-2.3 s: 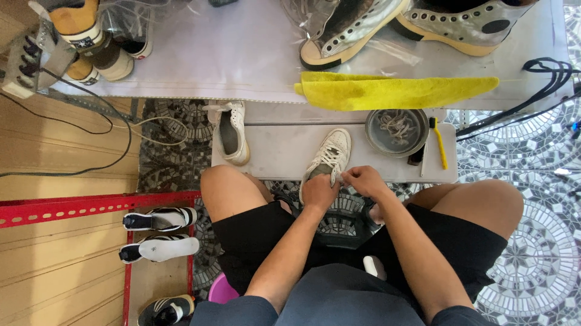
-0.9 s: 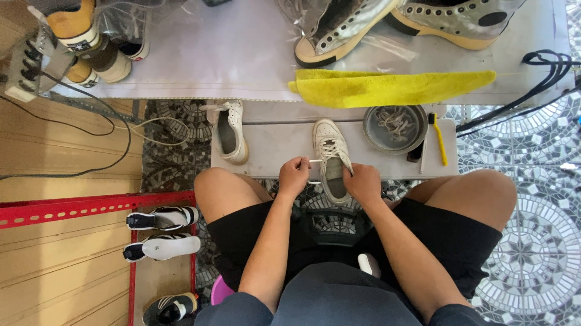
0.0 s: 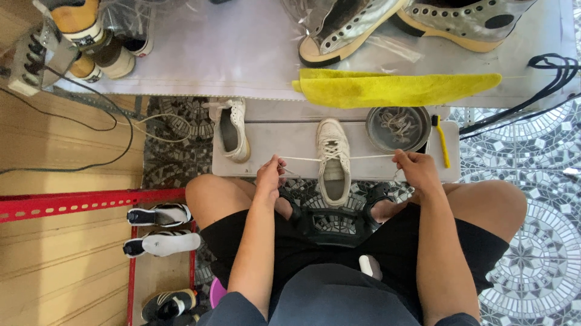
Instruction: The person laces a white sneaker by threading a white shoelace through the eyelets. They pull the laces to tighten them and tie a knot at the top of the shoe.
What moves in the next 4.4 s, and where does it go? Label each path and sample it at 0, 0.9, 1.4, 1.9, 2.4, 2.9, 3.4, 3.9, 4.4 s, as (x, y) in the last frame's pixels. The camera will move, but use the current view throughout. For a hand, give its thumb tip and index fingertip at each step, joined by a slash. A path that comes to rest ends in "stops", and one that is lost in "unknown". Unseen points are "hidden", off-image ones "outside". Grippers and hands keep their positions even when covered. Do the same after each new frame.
white low-top sneaker: (333, 162) (336, 157) (337, 174) (326, 202) (322, 210) (310, 261) (324, 266) (321, 260) (304, 228)
white shoelace: (332, 156) (336, 150) (332, 162) (337, 193) (341, 200) (367, 221) (388, 240) (385, 239) (352, 194)
left hand: (275, 156)/(284, 162) (331, 173)/(314, 156) (318, 181)/(311, 166) (335, 224)/(321, 184) (331, 240)/(320, 204) (320, 289)/(289, 224) (314, 271)/(293, 256) (311, 268)/(289, 254) (313, 259)/(299, 216)
right hand: (396, 150)/(393, 161) (339, 174)/(353, 165) (361, 179)/(357, 169) (360, 193)/(358, 184) (357, 196)/(355, 187) (403, 199)/(394, 188) (436, 199)/(433, 197) (445, 197)/(448, 193) (437, 156)/(447, 162)

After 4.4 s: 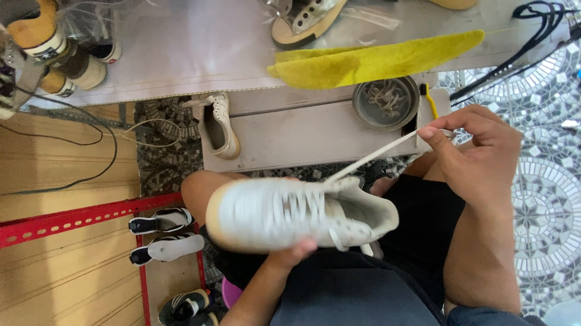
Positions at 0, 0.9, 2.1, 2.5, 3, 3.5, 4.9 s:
white low-top sneaker: (300, 216) (313, 177) (331, 151) (325, 153) (323, 151) (323, 145) (323, 145)
white shoelace: (340, 175) (350, 159) (336, 145) (322, 145) (319, 143) (320, 136) (308, 141)
left hand: (311, 245)/(293, 204) (298, 169)/(308, 161) (331, 139)/(322, 141) (327, 158)/(307, 153) (315, 161)/(315, 165) (304, 147)/(302, 154) (190, 189)/(195, 185)
right hand: (422, 124)/(433, 128) (436, 154)/(444, 152) (342, 156)/(347, 149) (332, 157)/(338, 149) (331, 154)/(335, 143) (339, 143)/(341, 148) (519, 135)/(513, 146)

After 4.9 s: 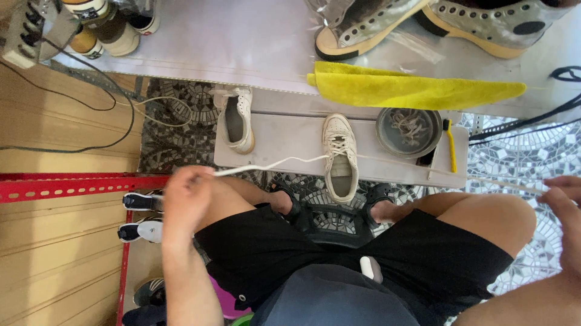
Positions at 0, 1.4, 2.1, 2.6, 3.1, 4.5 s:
left hand: (210, 176)/(215, 173) (338, 169)/(332, 158) (329, 166)/(329, 158) (321, 165)/(324, 157) (319, 168)/(323, 159) (325, 166)/(326, 158)
right hand: (546, 190)/(538, 198) (384, 154)/(380, 150) (341, 157)/(341, 157) (336, 159)/(336, 161) stops

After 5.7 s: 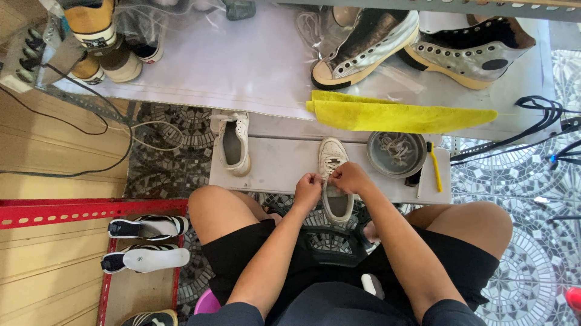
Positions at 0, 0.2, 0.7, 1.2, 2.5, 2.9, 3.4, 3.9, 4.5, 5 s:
left hand: (319, 176)/(321, 180) (324, 178)/(323, 181) (323, 178)/(324, 184) (321, 178)/(319, 184) (318, 182)/(320, 190) (326, 184)/(324, 193) (324, 187)/(323, 195) (329, 180)/(329, 189) (333, 184)/(333, 199) (330, 184)/(330, 191)
right hand: (330, 181)/(331, 182) (331, 179)/(333, 182) (342, 171)/(350, 176) (355, 153)/(359, 160) (373, 143)/(376, 140) (362, 148)/(365, 147) (368, 146)/(367, 142) (357, 152)/(360, 152) (355, 148)/(358, 153) (347, 158)/(338, 164)

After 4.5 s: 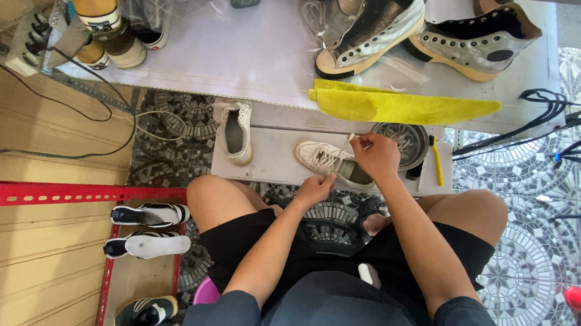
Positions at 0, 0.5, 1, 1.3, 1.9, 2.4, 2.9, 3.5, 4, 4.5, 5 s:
left hand: (333, 176)/(333, 191) (331, 176)/(330, 184) (331, 176)/(331, 182) (332, 177)/(332, 182) (331, 181)/(329, 186) (335, 186)/(333, 190) (339, 195)/(337, 184) (342, 206)/(336, 178) (346, 213)/(348, 209) (343, 184)/(339, 184) (337, 182)/(336, 188)
right hand: (355, 140)/(358, 145) (348, 150)/(338, 156) (341, 150)/(339, 151) (346, 147)/(338, 148) (347, 135)/(344, 136) (346, 134)/(347, 136) (339, 138)/(341, 137) (340, 139)/(342, 137) (344, 139)/(353, 131) (348, 141)/(353, 130) (346, 139)/(348, 131)

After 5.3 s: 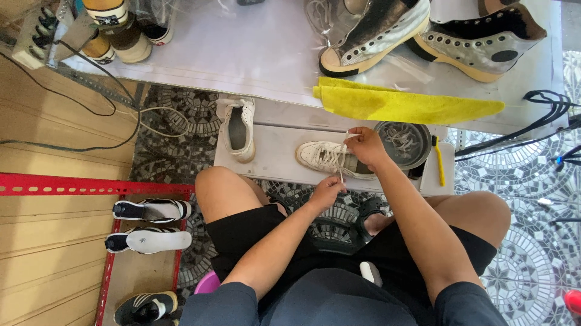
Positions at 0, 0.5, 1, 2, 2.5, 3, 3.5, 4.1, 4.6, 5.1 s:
left hand: (344, 184)/(341, 189) (339, 170)/(343, 178) (338, 170)/(339, 174) (336, 169)/(337, 176) (336, 173)/(337, 180) (340, 190)/(337, 193) (337, 198)/(335, 201) (338, 210)/(336, 212) (336, 210)/(335, 211) (334, 213)/(334, 216)
right hand: (346, 140)/(349, 133) (346, 139)/(348, 130) (346, 140)/(346, 131) (348, 140)/(347, 131) (347, 138)/(348, 130) (346, 138)/(348, 131) (346, 140)/(347, 134) (352, 137)/(351, 133) (352, 171)/(358, 169) (339, 173)/(342, 169)

